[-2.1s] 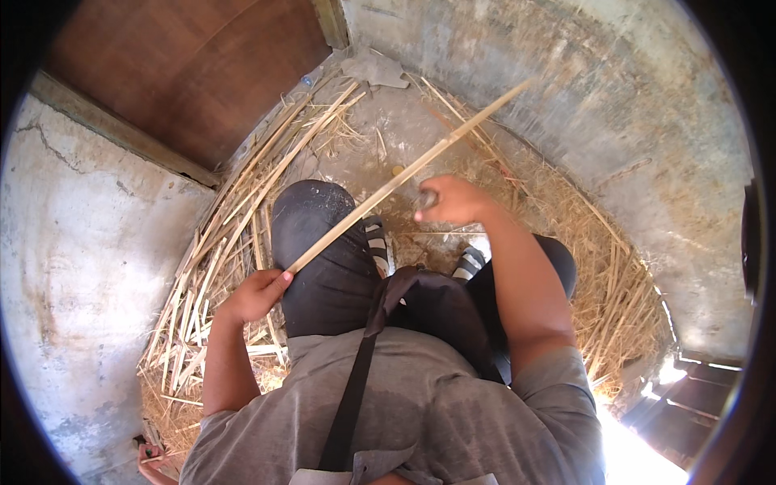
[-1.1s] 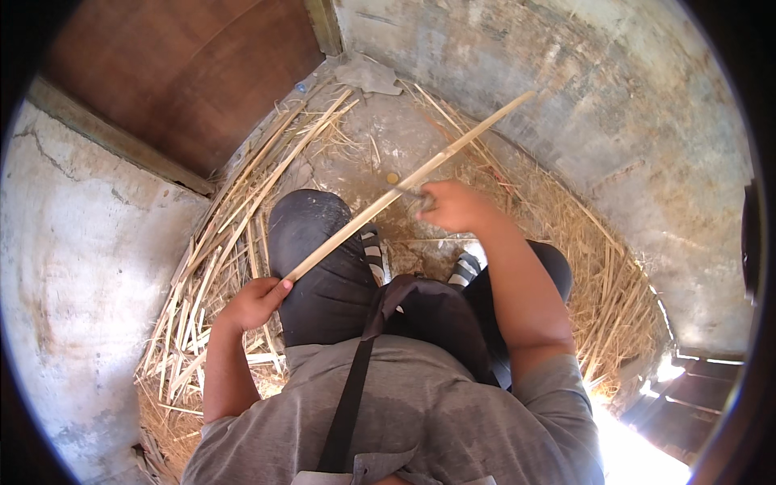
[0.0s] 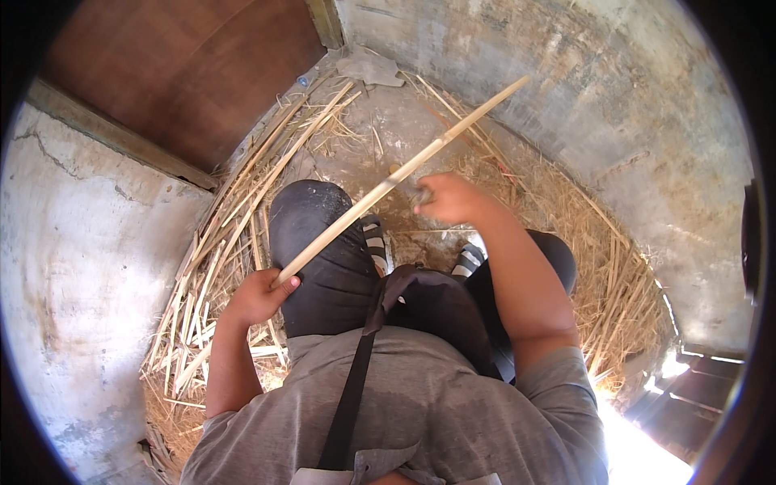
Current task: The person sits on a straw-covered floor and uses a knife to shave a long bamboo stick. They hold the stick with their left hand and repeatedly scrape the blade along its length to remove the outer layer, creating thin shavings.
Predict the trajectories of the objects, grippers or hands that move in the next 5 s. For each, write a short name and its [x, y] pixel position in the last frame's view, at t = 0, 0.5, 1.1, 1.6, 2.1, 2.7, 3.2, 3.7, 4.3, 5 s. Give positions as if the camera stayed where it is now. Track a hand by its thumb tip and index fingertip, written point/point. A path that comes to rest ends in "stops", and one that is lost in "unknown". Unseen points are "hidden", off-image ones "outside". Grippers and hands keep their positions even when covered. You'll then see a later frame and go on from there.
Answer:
long knife with wooden handle: [401, 184] [426, 166] [416, 174] [443, 155] [457, 146] [456, 146] [470, 138] [447, 151] [447, 150] [379, 191]
left hand: [298, 281]/[278, 296] [298, 282]/[279, 295] [295, 284]/[277, 294] [294, 281]/[283, 292] [293, 284]/[281, 292] [295, 283]/[282, 292] [295, 283]/[283, 291] [271, 298]/[257, 310] [284, 283]/[267, 292] [287, 285]/[269, 297]
right hand: [419, 213]/[424, 188] [430, 193]/[440, 175] [426, 199]/[434, 178] [441, 183]/[450, 163] [450, 177]/[462, 164] [449, 177]/[461, 166] [458, 170]/[469, 164] [451, 186]/[458, 164] [446, 179]/[457, 161] [420, 212]/[421, 187]

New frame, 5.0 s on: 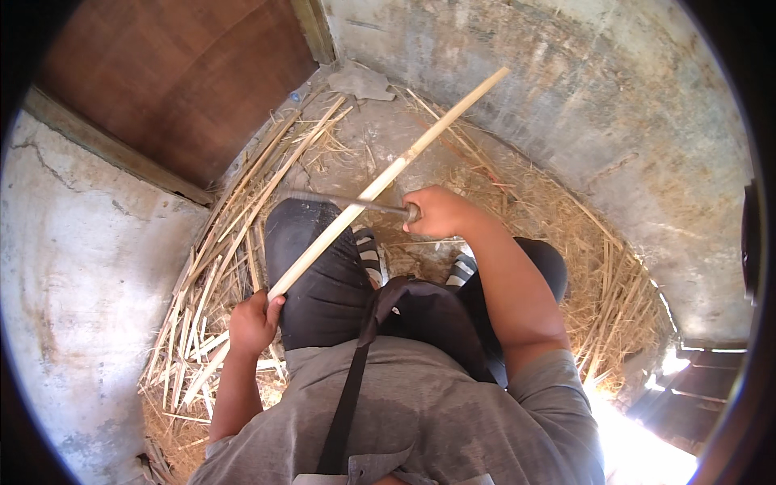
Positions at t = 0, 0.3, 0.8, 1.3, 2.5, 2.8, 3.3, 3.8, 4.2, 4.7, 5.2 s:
long knife with wooden handle: [371, 205] [453, 146] [444, 150] [416, 169] [446, 152] [394, 187] [417, 169] [440, 160] [443, 153] [401, 186] [380, 187]
right hand: [412, 224]/[412, 200] [449, 179]/[458, 167] [438, 184]/[446, 170] [426, 196]/[432, 179] [438, 187]/[447, 172] [416, 214]/[419, 192] [426, 201]/[430, 181] [439, 190]/[447, 174] [436, 188]/[445, 171] [420, 207]/[422, 186] [413, 214]/[416, 191]

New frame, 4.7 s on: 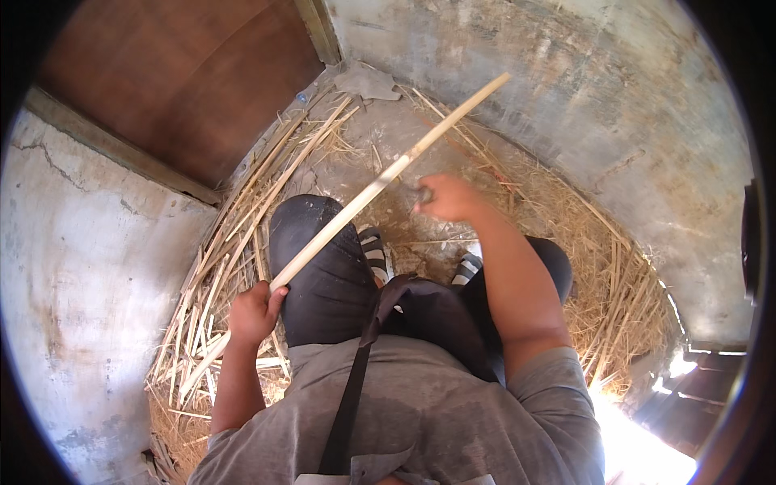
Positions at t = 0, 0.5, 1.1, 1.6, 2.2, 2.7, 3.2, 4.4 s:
long knife with wooden handle: [404, 184] [382, 186] [385, 183] [413, 166] [423, 159] [419, 151] [391, 176] [367, 197]
right hand: [422, 206]/[425, 185] [416, 212]/[419, 190] [417, 210]/[422, 187] [426, 201]/[433, 180] [432, 192]/[442, 175] [431, 188]/[444, 169] [421, 204]/[425, 184] [408, 216]/[413, 196]

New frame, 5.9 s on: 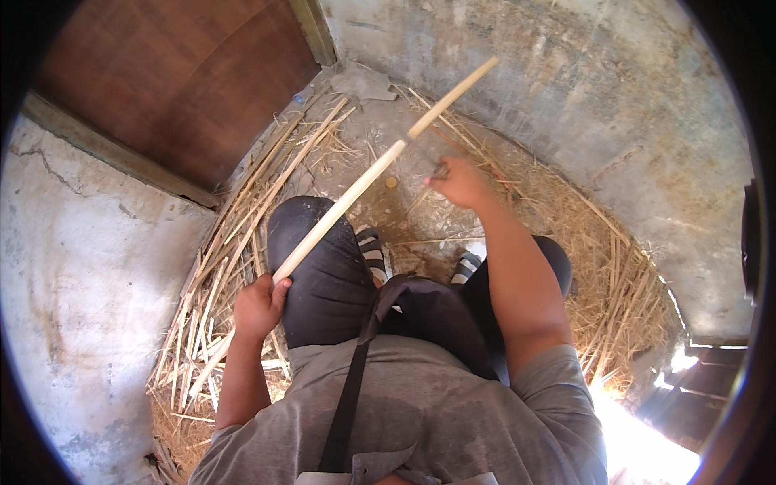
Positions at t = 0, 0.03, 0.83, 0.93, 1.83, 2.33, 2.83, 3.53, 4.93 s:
long knife with wooden handle: [423, 154] [437, 146] [450, 147] [424, 153] [382, 181] [425, 154] [411, 152] [420, 156] [407, 166]
right hand: [427, 187]/[437, 171] [433, 181]/[444, 167] [442, 175]/[457, 164] [431, 186]/[443, 170] [414, 210]/[419, 189] [429, 185]/[441, 170] [421, 189]/[433, 173] [423, 191]/[435, 174] [421, 198]/[428, 177]

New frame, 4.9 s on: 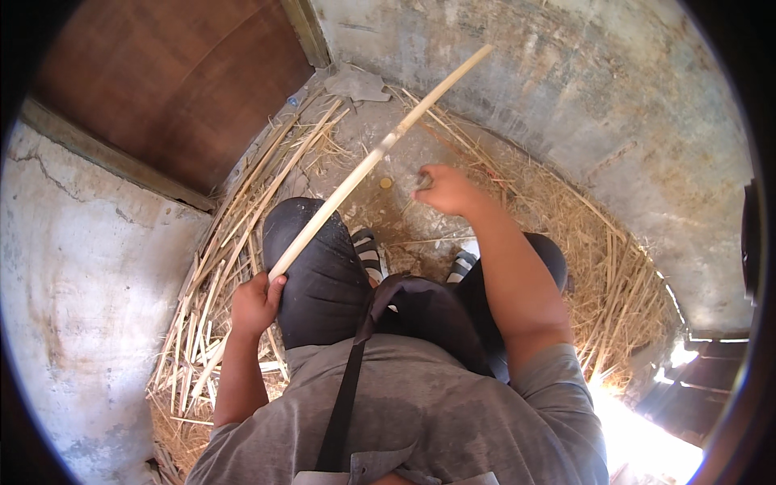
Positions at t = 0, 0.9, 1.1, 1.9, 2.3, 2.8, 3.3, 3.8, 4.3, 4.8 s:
long knife with wooden handle: [400, 166] [390, 173] [436, 149] [413, 154] [376, 176] [414, 151] [414, 148] [428, 144] [416, 136] [409, 143]
right hand: [414, 198]/[420, 177] [411, 201]/[418, 182] [433, 178]/[443, 164] [422, 188]/[431, 169] [406, 204]/[413, 186] [418, 187]/[429, 169] [415, 183]/[429, 164] [446, 184]/[451, 166] [438, 191]/[439, 177] [423, 190]/[426, 180]

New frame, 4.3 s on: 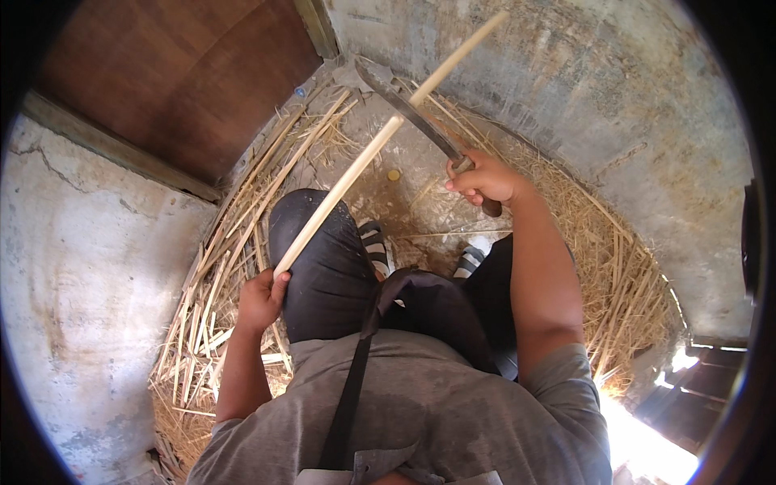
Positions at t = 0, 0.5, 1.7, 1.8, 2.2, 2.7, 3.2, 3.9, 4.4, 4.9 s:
long knife with wooden handle: [428, 129] [420, 136] [366, 190] [359, 195] [413, 155] [437, 134] [426, 140] [366, 194] [406, 134] [410, 135]
right hand: [449, 186]/[450, 171] [433, 184]/[437, 174] [407, 211]/[407, 190] [406, 211]/[406, 190] [425, 188]/[431, 169] [437, 173]/[449, 158] [430, 176]/[441, 158] [404, 218]/[405, 197] [419, 180]/[433, 160] [421, 180]/[435, 159]

